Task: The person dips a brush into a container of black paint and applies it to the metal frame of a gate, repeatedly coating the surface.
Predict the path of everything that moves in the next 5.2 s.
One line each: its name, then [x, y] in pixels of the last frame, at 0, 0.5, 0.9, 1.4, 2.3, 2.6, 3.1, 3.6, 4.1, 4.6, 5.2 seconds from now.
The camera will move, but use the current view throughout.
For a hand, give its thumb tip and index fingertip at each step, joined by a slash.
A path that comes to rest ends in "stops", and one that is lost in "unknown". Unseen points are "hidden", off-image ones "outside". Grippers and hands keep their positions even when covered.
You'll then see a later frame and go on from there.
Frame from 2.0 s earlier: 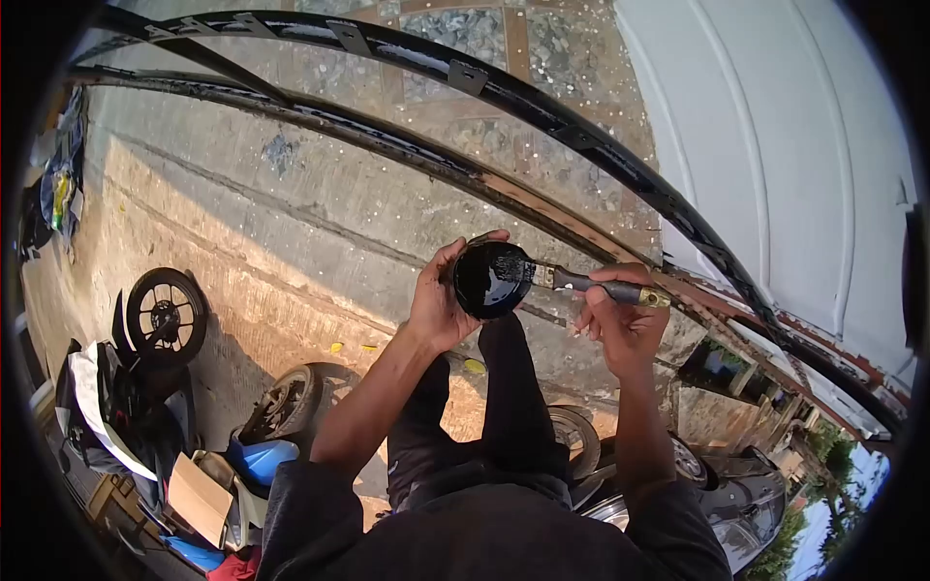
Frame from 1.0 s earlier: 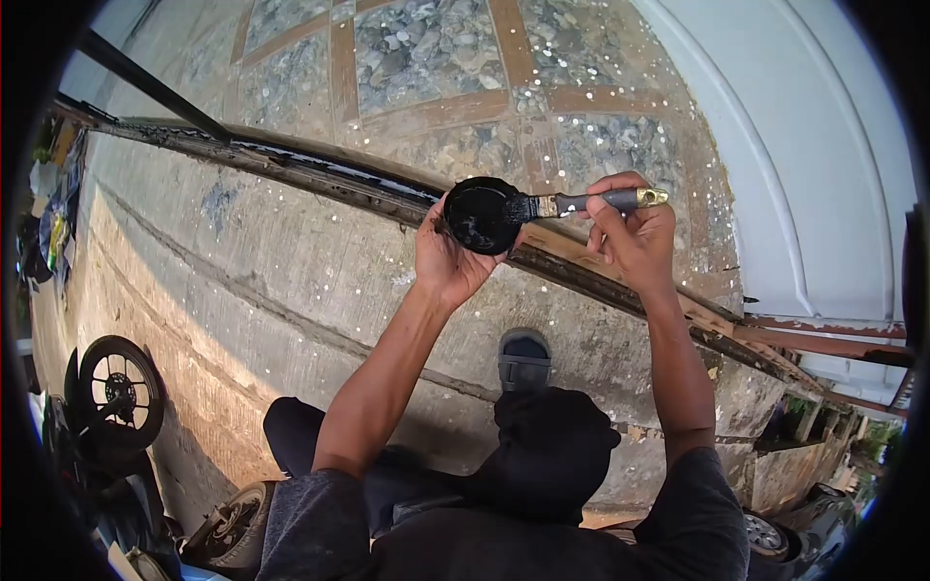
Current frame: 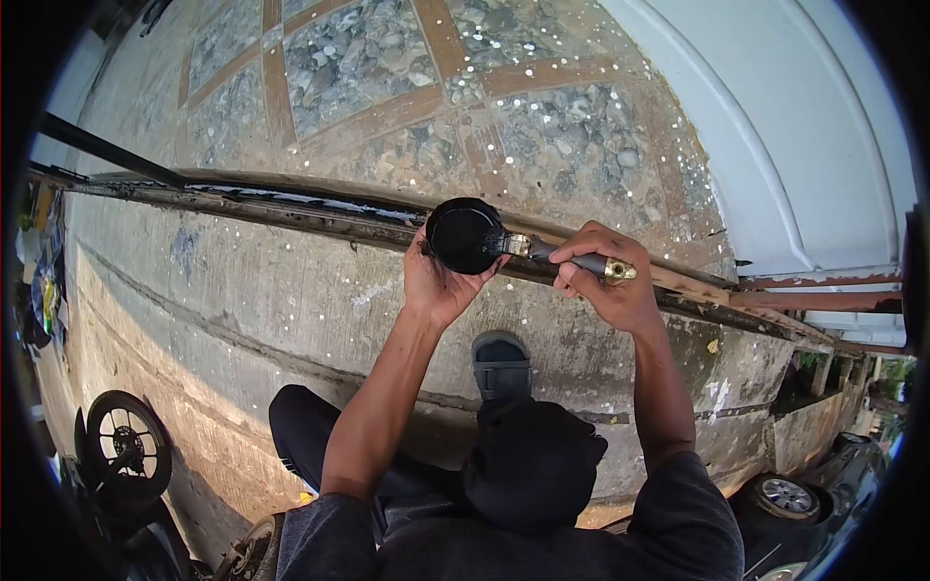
round black paint container: [465, 235] [489, 236] [461, 212] [450, 208] [400, 205] [352, 240] [342, 263] [351, 262] [369, 265] [383, 260] [359, 286]
paintbrush with gray and gold handle: [555, 254] [573, 226] [548, 195] [534, 191] [493, 179] [479, 192] [454, 187] [478, 197] [491, 200] [521, 208] [455, 193]
left hand: [433, 223]/[469, 207] [457, 221]/[496, 208] [441, 201]/[478, 189] [428, 201]/[465, 189] [379, 200]/[411, 184] [335, 230]/[364, 212] [327, 252]/[353, 233] [336, 251]/[361, 231] [354, 252]/[379, 234] [368, 246]/[394, 230] [339, 274]/[365, 256]
right hand: [564, 271]/[559, 261] [581, 232]/[575, 217] [563, 181]/[557, 191] [561, 179]/[543, 183] [524, 166]/[508, 168] [489, 179]/[483, 184] [459, 176]/[458, 183] [481, 182]/[484, 191] [495, 184]/[496, 192] [531, 191]/[529, 199] [462, 184]/[464, 188]

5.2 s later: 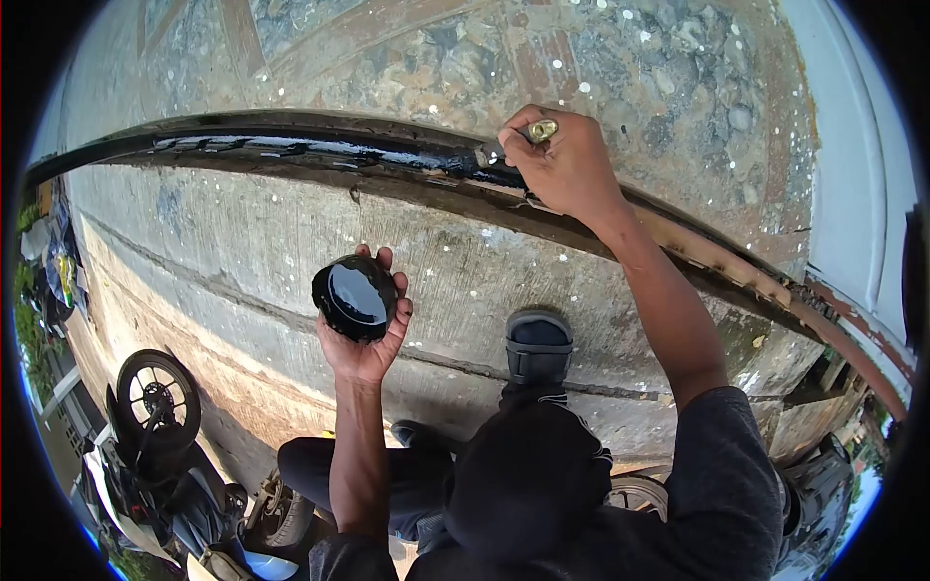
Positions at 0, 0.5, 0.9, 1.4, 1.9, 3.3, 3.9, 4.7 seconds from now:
round black paint container: [355, 298] [348, 325] [359, 309] [379, 301] [381, 323] [392, 317] [352, 372] [336, 405]
paintbrush with gray and gold handle: [501, 150] [532, 181] [522, 135] [562, 144] [651, 199] [567, 177] [565, 300] [569, 329]
left hand: [325, 282]/[361, 249] [318, 311]/[349, 278] [335, 293]/[366, 261] [354, 282]/[389, 253] [359, 302]/[394, 274] [361, 290]/[406, 267] [322, 357]/[355, 329] [311, 394]/[335, 371]
right hand: [514, 137]/[516, 140] [536, 168]/[533, 163] [527, 112]/[530, 124] [570, 122]/[570, 137] [664, 184]/[659, 190] [572, 181]/[567, 174] [577, 311]/[568, 296] [561, 328]/[554, 316]

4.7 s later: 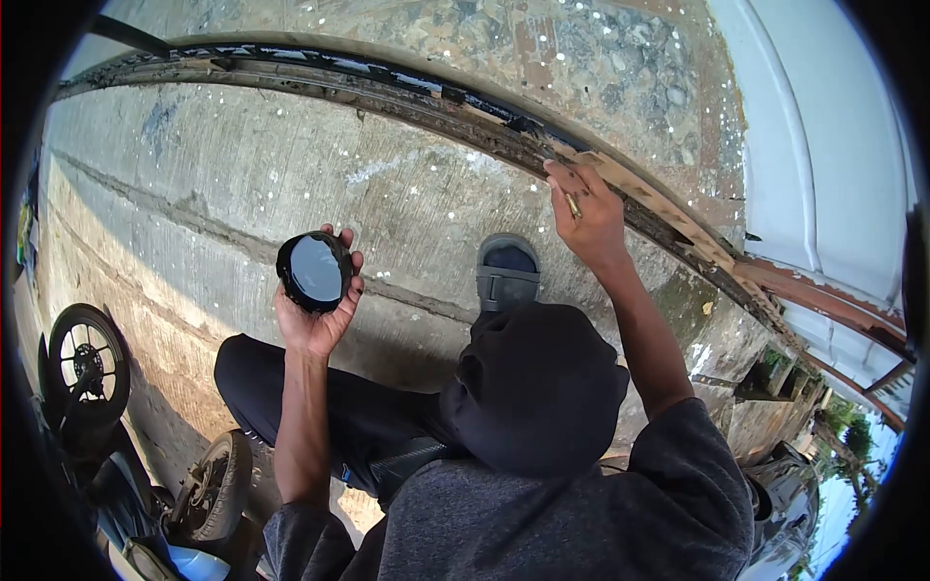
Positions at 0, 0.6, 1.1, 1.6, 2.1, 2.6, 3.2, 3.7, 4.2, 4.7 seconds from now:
round black paint container: [315, 272] [317, 268] [320, 270] [330, 269] [335, 258] [343, 247] [356, 234] [347, 243] [348, 249] [329, 255]
paintbrush with gray and gold handle: [561, 182] [537, 162] [569, 165] [587, 130] [583, 141] [589, 159] [612, 170] [557, 174] [547, 162] [533, 170]
left hand: [292, 253]/[327, 227] [297, 254]/[327, 228] [302, 254]/[332, 228] [312, 251]/[344, 229] [319, 239]/[353, 216] [327, 228]/[360, 206] [342, 213]/[377, 190] [331, 225]/[365, 199] [330, 228]/[366, 204] [310, 235]/[345, 210]
right hand: [553, 184]/[549, 167] [541, 181]/[533, 167] [567, 168]/[561, 152] [607, 130]/[599, 122] [601, 138]/[591, 132] [594, 165]/[592, 155] [608, 168]/[608, 156] [553, 183]/[552, 169] [548, 172]/[551, 160] [530, 171]/[533, 161]

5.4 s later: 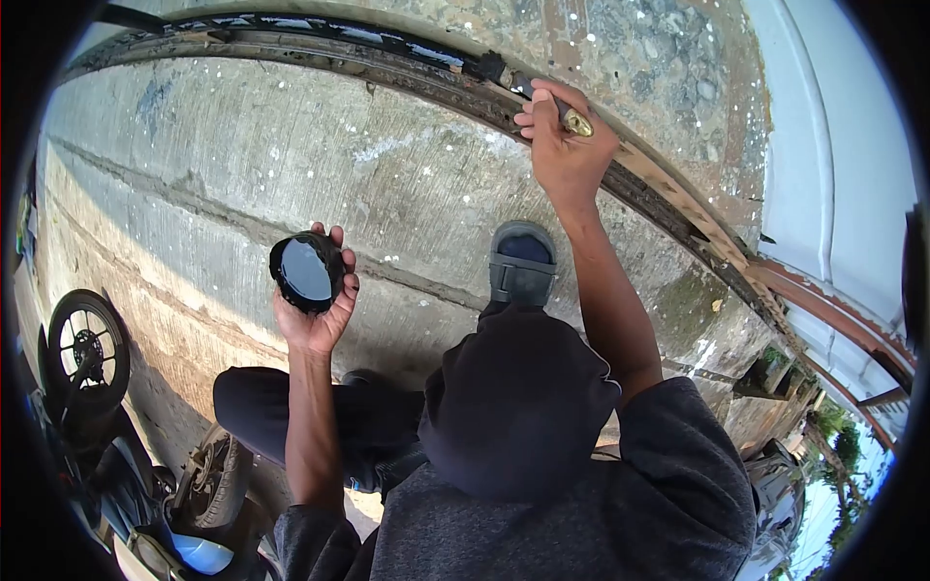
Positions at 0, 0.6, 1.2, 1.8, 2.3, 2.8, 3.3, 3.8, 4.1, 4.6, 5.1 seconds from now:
round black paint container: [307, 272] [318, 259] [319, 256] [351, 224] [437, 153] [458, 141] [473, 149] [464, 168] [431, 167] [374, 132] [332, 130]
paintbrush with gray and gold handle: [533, 93] [540, 110] [580, 59] [564, 76] [654, 125] [690, 138] [659, 102] [626, 77] [550, 33] [493, 24] outside
left hand: [287, 254]/[317, 225] [299, 240]/[330, 210] [301, 236]/[333, 206] [333, 207]/[366, 173] [419, 131]/[454, 116] [439, 114]/[477, 110] [452, 117]/[492, 115] [439, 133]/[488, 126] [402, 137]/[451, 124] [342, 112]/[388, 92] [293, 115]/[347, 81]
right hand: [539, 93]/[535, 84] [547, 107]/[544, 98] [585, 55]/[575, 47] [570, 74]/[564, 73] [653, 121]/[647, 119] [699, 130]/[690, 133] [670, 93]/[659, 98] [631, 93]/[636, 98] [553, 21]/[551, 32] [506, 19]/[497, 20] outside

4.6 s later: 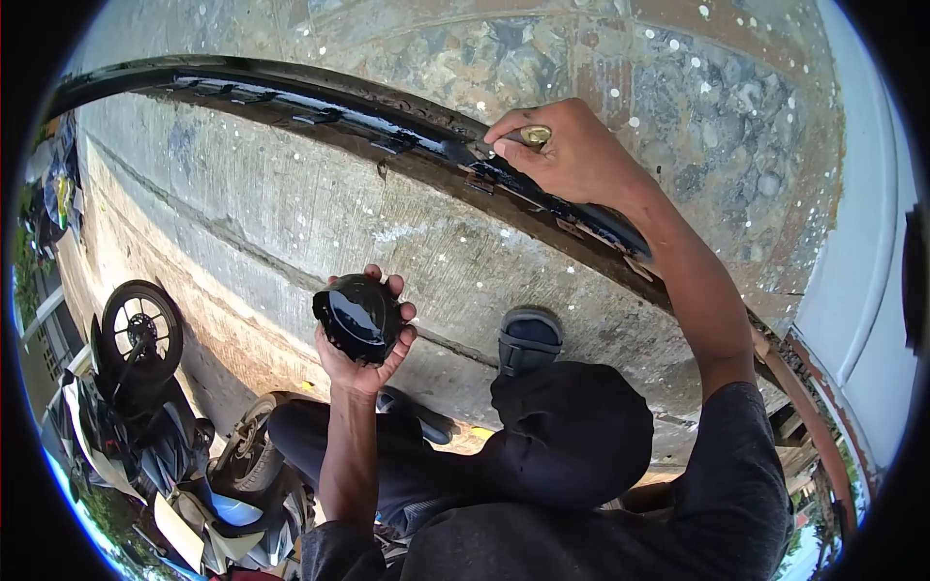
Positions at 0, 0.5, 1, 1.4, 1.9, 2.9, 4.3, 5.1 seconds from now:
round black paint container: [357, 318] [320, 325] [276, 318] [219, 277] [239, 199] [271, 199] [276, 253] [292, 240]
paintbrush with gray and gold handle: [491, 147] [475, 92] [516, 152] [377, 110] [335, 61] [472, 114] [412, 114] [492, 150]
left hand: [328, 295]/[369, 264] [288, 294]/[325, 270] [252, 298]/[283, 271] [197, 265]/[226, 234] [223, 170]/[253, 149] [258, 166]/[293, 155] [259, 211]/[298, 209] [283, 196]/[322, 195]
right hand: [507, 141]/[498, 136] [486, 101]/[472, 94] [530, 154]/[531, 130] [389, 117]/[388, 100] [332, 71]/[335, 65] [473, 116]/[470, 111] [399, 125]/[404, 125] [489, 148]/[488, 145]

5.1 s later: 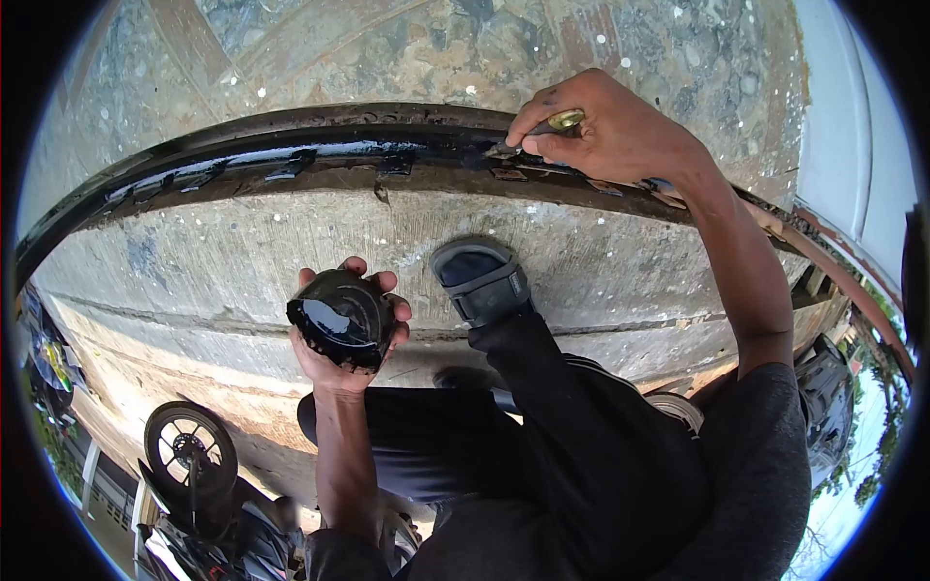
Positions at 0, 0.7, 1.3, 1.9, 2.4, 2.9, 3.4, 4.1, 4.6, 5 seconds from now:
round black paint container: [340, 320] [355, 327] [360, 354] [351, 398] [348, 387] [360, 368] [373, 370] [383, 366] [377, 382] [371, 383]
paintbrush with gray and gold handle: [523, 138] [580, 159] [518, 150] [454, 194] [510, 131] [584, 185] [562, 237] [597, 243] [611, 274] [598, 254]
left hand: [301, 275]/[353, 256] [317, 283]/[372, 267] [312, 313]/[371, 297] [307, 370]/[346, 352] [307, 355]/[351, 339] [317, 329]/[370, 319] [330, 333]/[387, 322] [342, 331]/[399, 316] [345, 364]/[386, 330] [333, 353]/[380, 338]
right hand: [523, 136]/[514, 133] [581, 158]/[572, 156] [528, 158]/[513, 157] [452, 206]/[450, 190] [520, 118]/[507, 115] [592, 189]/[589, 180] [564, 253]/[561, 236] [592, 250]/[592, 237] [608, 286]/[607, 272] [597, 261]/[596, 249]

